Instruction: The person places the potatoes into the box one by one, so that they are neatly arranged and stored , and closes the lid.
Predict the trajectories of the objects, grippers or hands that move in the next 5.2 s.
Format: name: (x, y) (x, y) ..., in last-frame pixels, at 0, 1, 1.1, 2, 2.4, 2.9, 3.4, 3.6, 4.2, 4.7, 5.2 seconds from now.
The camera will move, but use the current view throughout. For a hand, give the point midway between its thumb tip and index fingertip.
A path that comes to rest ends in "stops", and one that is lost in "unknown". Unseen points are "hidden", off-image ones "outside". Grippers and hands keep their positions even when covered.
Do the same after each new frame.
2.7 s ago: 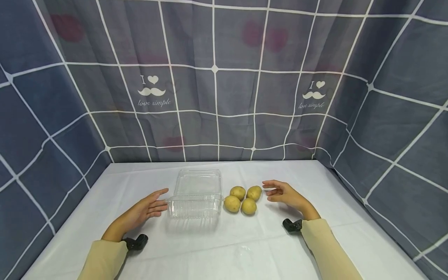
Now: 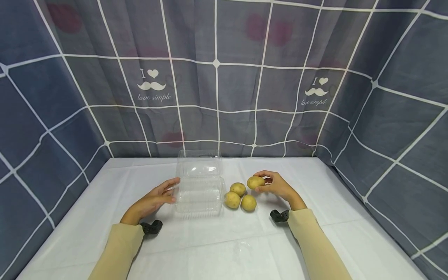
yellow potato: (255, 183) (249, 182) (247, 183) (232, 184) (226, 186) (217, 187) (208, 185) (205, 188) (195, 191) (191, 196) (189, 201)
right hand: (254, 185) (247, 184) (245, 184) (230, 186) (223, 188) (214, 189) (205, 187) (202, 189) (191, 192) (186, 199) (185, 204)

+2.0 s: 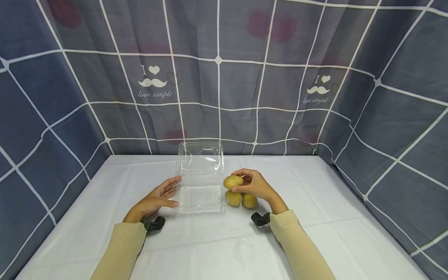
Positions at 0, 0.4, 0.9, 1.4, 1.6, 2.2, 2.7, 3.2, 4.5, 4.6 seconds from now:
yellow potato: (233, 182) (227, 184) (218, 184) (209, 183) (206, 185) (197, 189) (192, 194) (190, 198) stops
right hand: (231, 184) (224, 186) (215, 186) (207, 185) (203, 186) (193, 190) (188, 196) stops

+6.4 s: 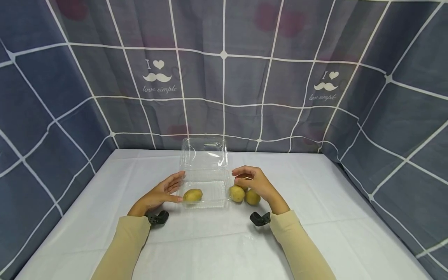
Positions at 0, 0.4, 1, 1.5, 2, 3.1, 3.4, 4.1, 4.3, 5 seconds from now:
yellow potato: (242, 184) (242, 184) (242, 184) (242, 183) (242, 183) (244, 175) (243, 174) (233, 175) (228, 176) (219, 176)
right hand: (232, 179) (241, 175) (243, 180) (242, 183) (242, 184) (245, 175) (243, 173) (233, 175) (229, 175) (220, 176)

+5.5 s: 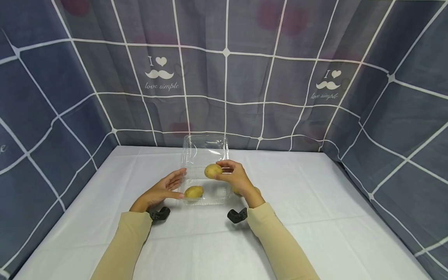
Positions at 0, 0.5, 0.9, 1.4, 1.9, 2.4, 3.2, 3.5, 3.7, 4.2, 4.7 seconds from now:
yellow potato: (214, 171) (205, 171) (201, 172) (198, 174) (195, 178) stops
right hand: (214, 172) (205, 171) (202, 172) (197, 174) (193, 177) (192, 178) (193, 179) (195, 178) (197, 178) (204, 176) (214, 179)

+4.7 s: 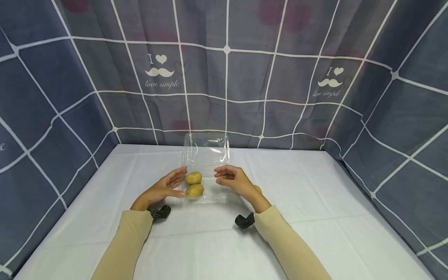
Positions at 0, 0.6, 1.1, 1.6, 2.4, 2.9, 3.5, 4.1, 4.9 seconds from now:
right hand: (214, 177) (221, 181) (223, 182) (233, 176) (249, 176) (251, 183) (254, 193) (255, 194) (256, 187)

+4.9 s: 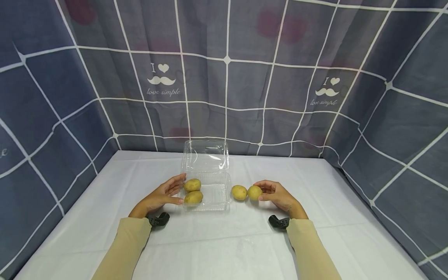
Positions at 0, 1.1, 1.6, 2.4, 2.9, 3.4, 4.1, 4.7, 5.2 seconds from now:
yellow potato: (255, 193) (243, 185) (236, 186) (228, 188) (221, 188) (213, 190) (211, 195) stops
right hand: (255, 194) (244, 186) (236, 187) (227, 189) (220, 189) (212, 191) (209, 196) stops

